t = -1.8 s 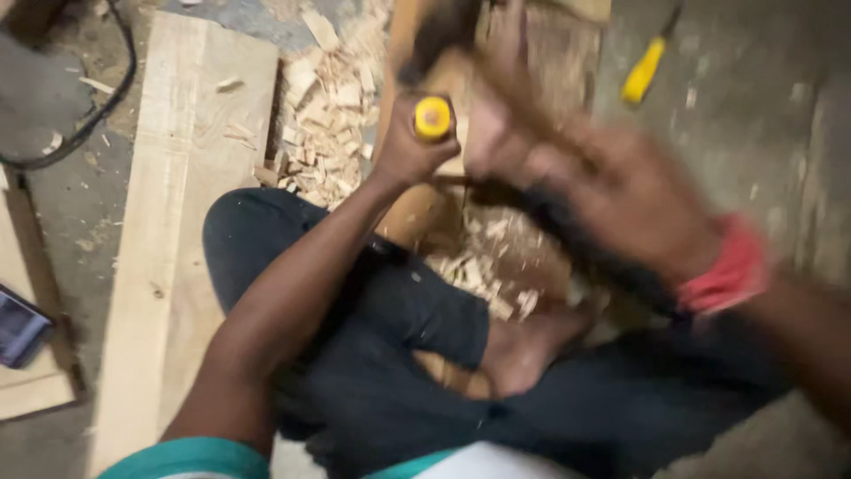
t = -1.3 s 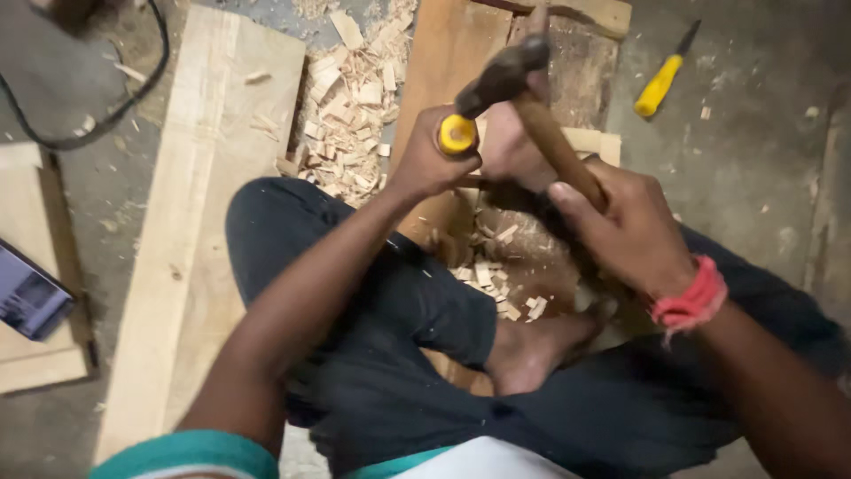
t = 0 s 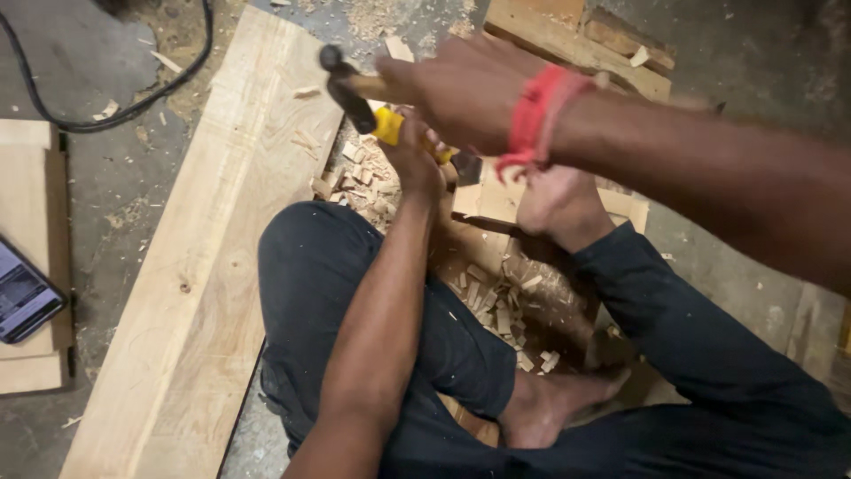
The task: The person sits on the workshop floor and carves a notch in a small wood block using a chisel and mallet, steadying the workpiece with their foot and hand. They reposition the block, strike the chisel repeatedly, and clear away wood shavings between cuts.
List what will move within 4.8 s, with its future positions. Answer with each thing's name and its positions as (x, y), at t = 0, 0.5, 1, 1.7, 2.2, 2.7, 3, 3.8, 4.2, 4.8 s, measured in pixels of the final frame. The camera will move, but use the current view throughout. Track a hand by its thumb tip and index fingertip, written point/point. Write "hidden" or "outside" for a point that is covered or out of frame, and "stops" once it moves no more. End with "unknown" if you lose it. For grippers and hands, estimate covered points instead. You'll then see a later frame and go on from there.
wide chisel with yellow handle: (425, 146) (429, 144) (406, 157) (413, 162) (403, 164) (417, 178) (422, 177) (421, 159) (437, 134) (400, 171)
ball-peen hammer with wooden handle: (399, 90) (352, 42) (393, 91) (396, 146) (398, 143) (390, 181) (414, 182) (596, 320) (543, 366) (538, 406)
left hand: (419, 116)/(415, 114) (428, 117)/(426, 124) (397, 131)/(395, 136) (407, 140)/(407, 123) (389, 154)/(387, 151) (411, 159)/(399, 148) (418, 164)/(410, 146) (422, 136)/(415, 132) (478, 157)/(475, 128) (443, 208)/(447, 164)
right hand: (416, 93)/(383, 59) (374, 61)/(348, 33) (412, 100)/(385, 56) (389, 125)/(360, 99) (403, 130)/(355, 73) (393, 155)/(357, 95) (412, 159)/(397, 137) (578, 330)/(572, 294) (519, 367)/(530, 326) (475, 259)/(486, 224)

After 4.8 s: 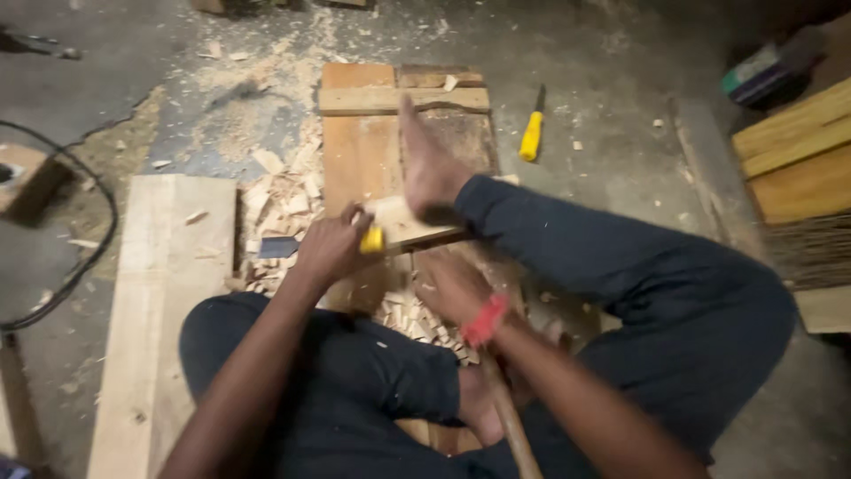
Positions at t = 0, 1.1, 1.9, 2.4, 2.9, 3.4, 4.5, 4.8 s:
wide chisel with yellow handle: (326, 243) (301, 196) (283, 182) (334, 185) (337, 193) (338, 191) (342, 187) (341, 184)
ball-peen hammer with wooden handle: (500, 392) (500, 392) (500, 392) (497, 356) (496, 354) stops
small pale wood block: (432, 216) (440, 238) (437, 216) stops
left hand: (376, 257)/(363, 221) (333, 182)/(311, 190) (318, 166)/(310, 177) (370, 175)/(357, 188) stops
right hand: (418, 287)/(415, 254) (436, 260)/(417, 210) (371, 304)/(367, 283) (474, 322)/(479, 296) (481, 342)/(488, 309) (486, 343)/(494, 312) stops

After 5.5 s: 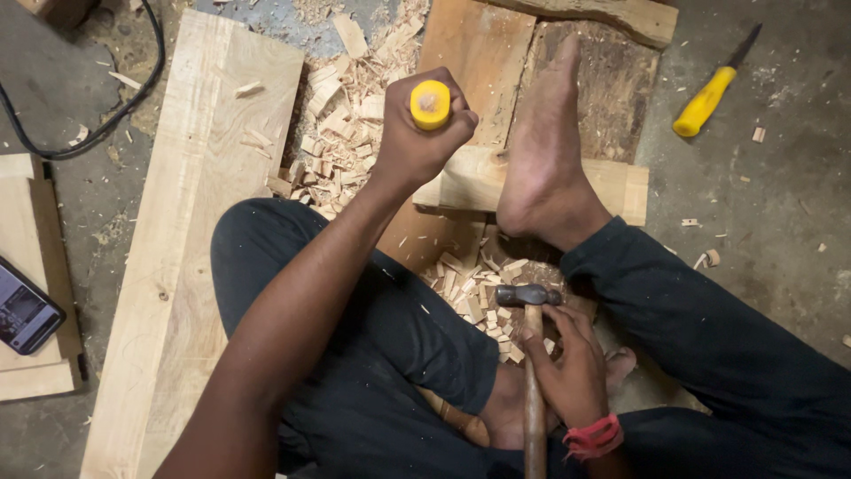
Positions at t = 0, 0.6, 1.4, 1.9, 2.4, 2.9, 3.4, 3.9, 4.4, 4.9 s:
wide chisel with yellow handle: (429, 110) (428, 112) (443, 114) (448, 111) (447, 108) (440, 108) (446, 124) (441, 126) (441, 136) (440, 145)
ball-peen hammer with wooden handle: (533, 359) (532, 360) (517, 104) (513, 101) (559, 142) (533, 120) (568, 143) (526, 128) (569, 153) (527, 149)
left hand: (472, 115)/(454, 122) (471, 116)/(454, 123) (484, 116)/(468, 118) (490, 118)/(475, 117) (488, 122)/(470, 113) (481, 114)/(464, 115) (480, 132)/(463, 123) (478, 134)/(465, 131) (475, 144)/(462, 142) (476, 153)/(463, 152)
right hand: (529, 334)/(546, 307) (517, 342)/(530, 324) (532, 145)/(520, 61) (531, 138)/(501, 56) (573, 188)/(573, 103) (537, 157)/(528, 68) (564, 180)/(565, 78) (536, 161)/(514, 85) (579, 194)/(577, 102) (530, 175)/(521, 91)

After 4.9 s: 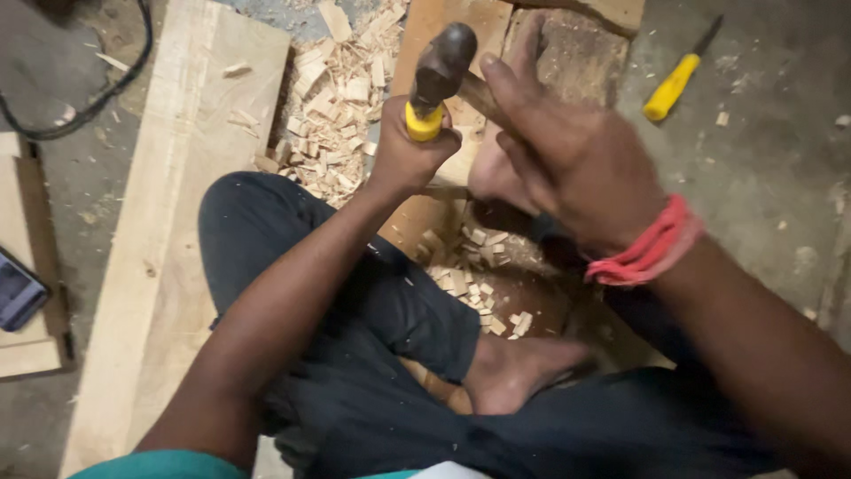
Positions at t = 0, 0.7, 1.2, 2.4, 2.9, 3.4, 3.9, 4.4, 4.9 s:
wide chisel with yellow handle: (423, 126) (425, 135) (395, 167) (429, 90) (438, 84) (434, 83) (439, 89) (437, 100) (420, 72)
ball-peen hammer with wooden handle: (499, 112) (610, 79) (543, 172) (648, 61) (600, 44) (556, 28) (517, 14) (513, 92) (595, 165)
left hand: (457, 133)/(444, 133) (460, 145)/(445, 148) (434, 174)/(425, 174) (465, 102)/(451, 105) (471, 97)/(456, 100) (466, 95)/(450, 98) (473, 101)/(457, 99) (478, 103)/(458, 103) (460, 79)/(444, 85)
right hand: (504, 142)/(492, 58) (601, 136)/(636, 48) (539, 203)/(540, 123) (615, 131)/(645, 112) (462, 139)/(503, 1) (471, 142)/outside (506, 148)/outside (518, 129)/(536, 104) (575, 209)/(591, 203)

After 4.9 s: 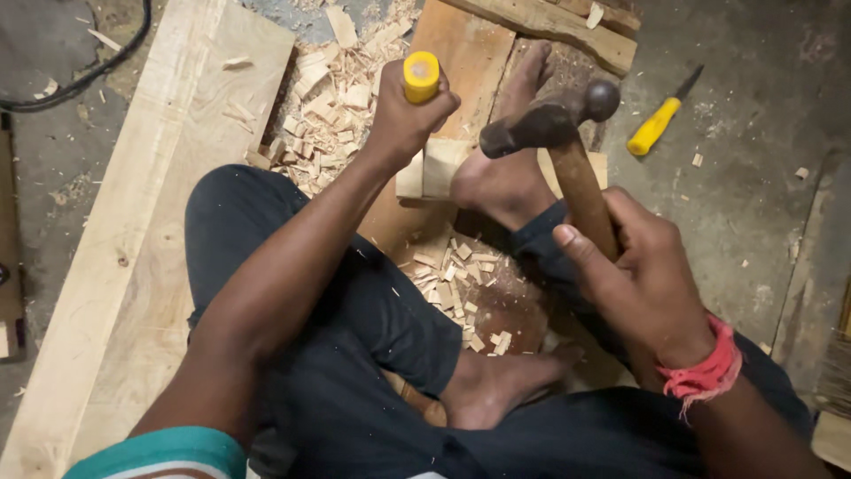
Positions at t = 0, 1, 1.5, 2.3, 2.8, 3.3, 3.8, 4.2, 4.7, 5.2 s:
wide chisel with yellow handle: (420, 87) (427, 118) (432, 123) (434, 124) (431, 126) (415, 104) (416, 134) (421, 147) stops
ball-peen hammer with wooden handle: (582, 193) (608, 125) hidden hidden (503, 120) (556, 172) (563, 185) hidden hidden hidden
left hand: (458, 97)/(443, 101) (459, 134)/(447, 131) (462, 139)/(450, 137) (459, 142)/(447, 136) (460, 141)/(450, 141) (452, 114)/(441, 117) (451, 145)/(439, 147) (454, 157)/(442, 158) (457, 158)/(443, 160) (457, 165)/(447, 168)
right hand: (562, 233)/(576, 228) (589, 192)/(612, 198) (509, 154)/(571, 51) (492, 165)/(521, 86) (542, 156)/(543, 139) (548, 218)/(564, 223) (557, 233)/(570, 233) (673, 178)/(653, 177) (419, 159)/(541, 26) (604, 159)/(603, 154)

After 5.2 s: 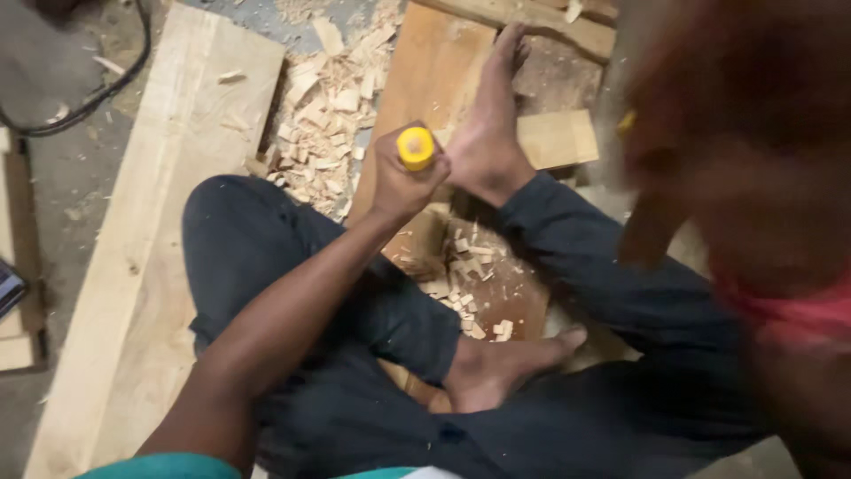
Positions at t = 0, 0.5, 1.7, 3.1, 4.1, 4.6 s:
wide chisel with yellow handle: (415, 150) (426, 161) (365, 140) (381, 125) (380, 149) (365, 142)
ball-peen hammer with wooden handle: hidden hidden (557, 157) (283, 65) (327, 109) (296, 93)
left hand: (449, 160)/(439, 163) (451, 169)/(441, 172) (334, 117)/(344, 128) (385, 102)/(381, 89) (376, 120)/(376, 116) (356, 136)/(349, 133)
right hand: (580, 137)/(581, 133) (588, 133)/(591, 117) (546, 194)/(553, 223) (328, 87)/(288, 48) (353, 130)/(308, 97) (333, 115)/(282, 63)

